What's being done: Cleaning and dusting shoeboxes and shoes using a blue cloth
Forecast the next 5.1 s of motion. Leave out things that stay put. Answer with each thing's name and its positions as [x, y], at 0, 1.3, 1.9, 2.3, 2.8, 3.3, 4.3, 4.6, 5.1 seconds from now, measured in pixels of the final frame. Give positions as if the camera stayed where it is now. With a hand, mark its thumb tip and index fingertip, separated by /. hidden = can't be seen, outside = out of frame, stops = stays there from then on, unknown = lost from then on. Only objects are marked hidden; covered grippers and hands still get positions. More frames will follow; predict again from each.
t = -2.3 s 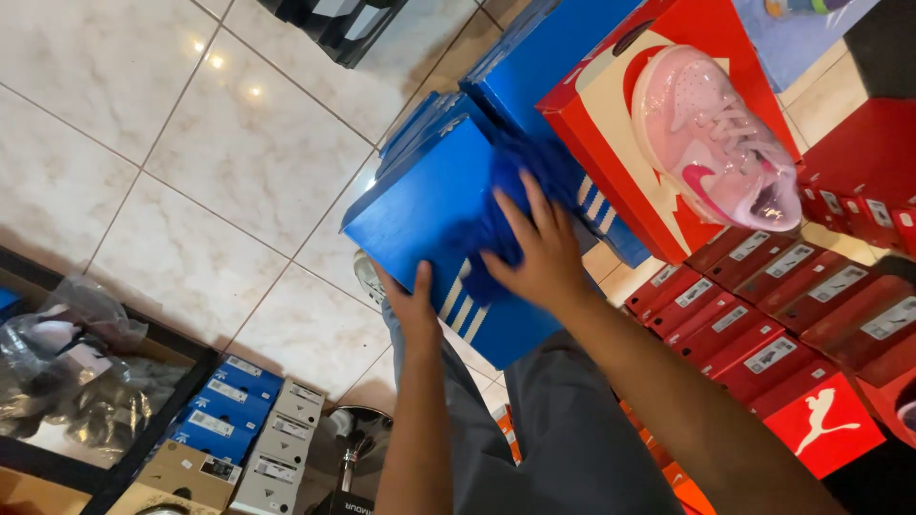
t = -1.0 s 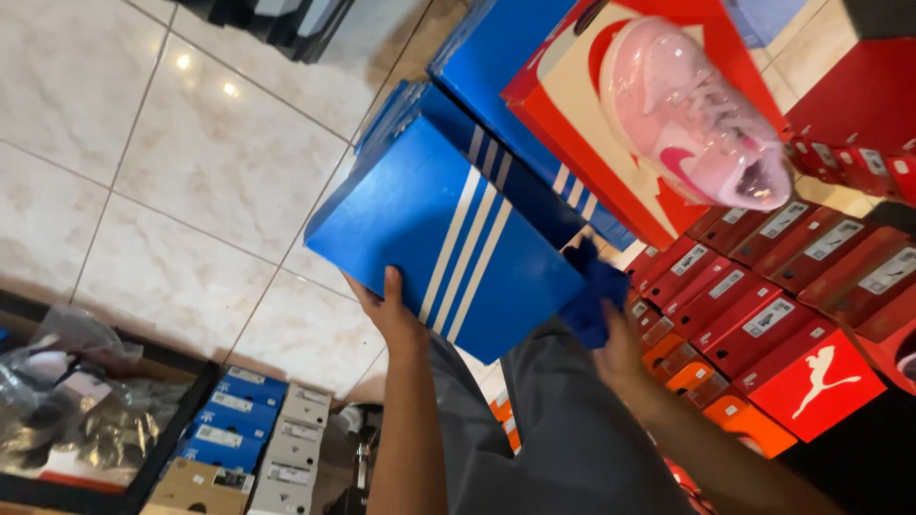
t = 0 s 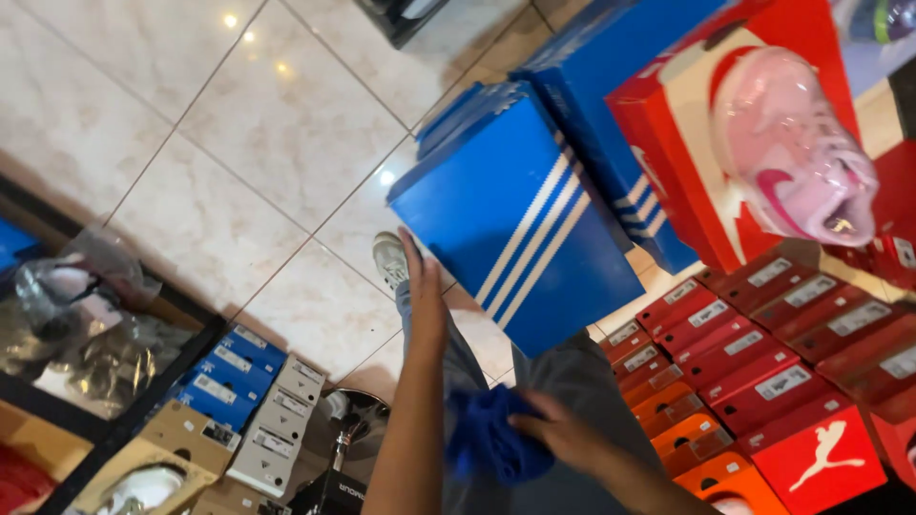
blue cloth: [494, 433] [499, 325] [468, 292] [494, 287] [584, 216] [472, 339] [354, 366] [378, 270] [458, 318]
blue Adidas shoebox with white stripes: [515, 225] [509, 223] [509, 223] [509, 223] [512, 223] [478, 260] [493, 266] [483, 265] [470, 272]
left hand: [434, 259]/[402, 233] [474, 318]/[488, 307] [457, 286]/[456, 274] [517, 322]/[474, 287] [465, 258]/[421, 244] [351, 326]/[369, 294] [314, 349]/[347, 327] [314, 347]/[353, 329] [301, 350]/[339, 333]
right hand: [518, 415]/[504, 393] [520, 266]/[579, 190] [520, 263]/[581, 188] [573, 299]/[586, 221] [576, 243]/[596, 203] [502, 361]/[498, 320] [392, 391]/[359, 337] [401, 297]/[388, 237] [469, 337]/[464, 305]

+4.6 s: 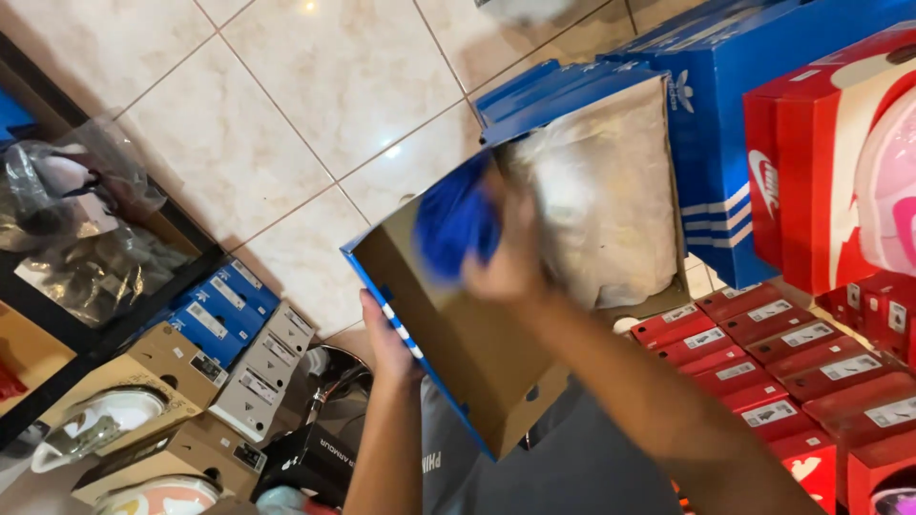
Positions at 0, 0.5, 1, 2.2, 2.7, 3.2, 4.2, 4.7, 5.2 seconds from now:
blue cloth: [455, 225] [517, 290] [536, 289] [736, 388] [631, 328] [643, 418] outside [857, 469] [781, 286]
blue Adidas shoebox with white stripes: [544, 243] [536, 246] [538, 246] [623, 227] [577, 206] [585, 250] outside outside [912, 222]
left hand: [356, 294]/[393, 284] [349, 293]/[388, 284] [354, 294]/[394, 285] [574, 220]/[518, 171] [541, 184]/[467, 171] [582, 192]/[494, 141] outside outside outside
right hand: [468, 258]/[478, 191] [525, 312]/[526, 279] [544, 320]/[548, 278] [725, 395]/[751, 367] [645, 306]/[652, 284] [705, 390]/[667, 379] outside [901, 478]/[889, 457] [812, 300]/[792, 287]

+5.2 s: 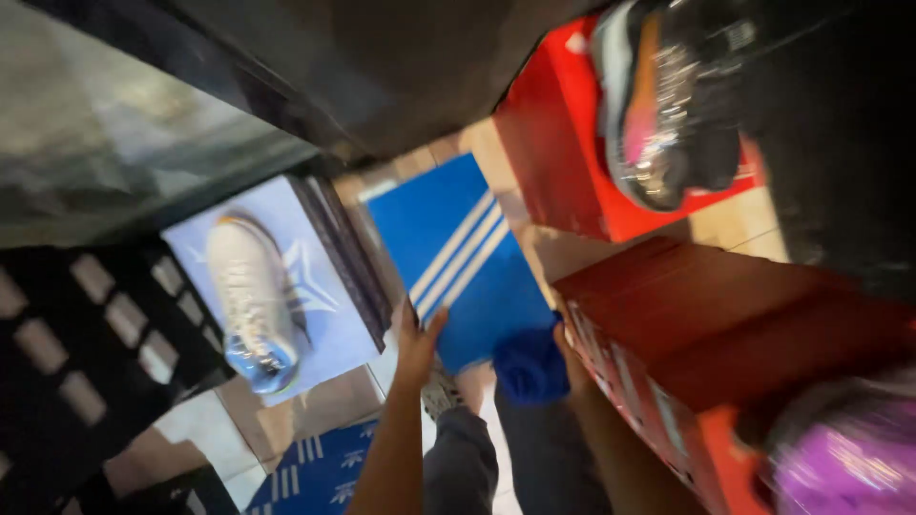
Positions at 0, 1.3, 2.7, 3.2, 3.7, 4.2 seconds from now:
blue cloth: [530, 365] [502, 372] outside outside outside outside
blue Adidas shoebox with white stripes: [458, 257] [478, 183] [478, 183] [478, 183] hidden hidden
left hand: [453, 309]/[418, 281] [434, 369]/[438, 351] outside outside outside outside
right hand: [558, 321]/[544, 323] [522, 359]/[531, 345] outside outside outside outside

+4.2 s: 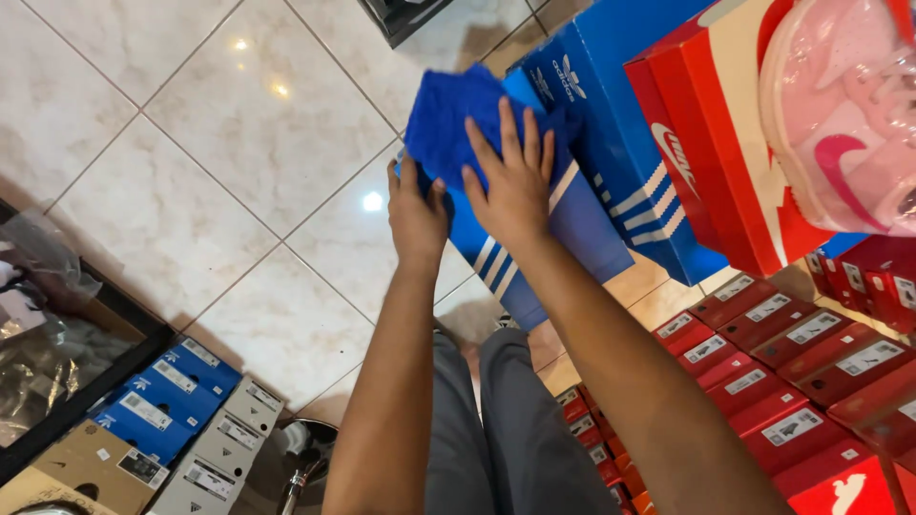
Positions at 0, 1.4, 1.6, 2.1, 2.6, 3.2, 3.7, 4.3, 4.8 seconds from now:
blue cloth: [472, 126] [535, 121] [567, 200] [545, 337] [563, 294] [511, 244] [408, 139] [385, 177] [448, 242]
blue Adidas shoebox with white stripes: [527, 212] [500, 219] [500, 220] [498, 220] [504, 217] [501, 227] [507, 223] [530, 222] [526, 211]
left hand: [434, 189]/[410, 148] [439, 186]/[393, 181] [434, 187]/[390, 181] [436, 185]/[391, 180] [446, 182]/[398, 172] [422, 197]/[400, 182] [441, 191]/[407, 183] [456, 202]/[427, 195] [488, 243]/[446, 218]
right hand: [468, 175]/[471, 128] [550, 126]/[537, 131] [565, 177]/[573, 189] [538, 315]/[522, 322] [536, 320]/[552, 290] [502, 272]/[501, 244] [417, 150]/[442, 148] [400, 172]/[406, 166] [513, 236]/[504, 210]

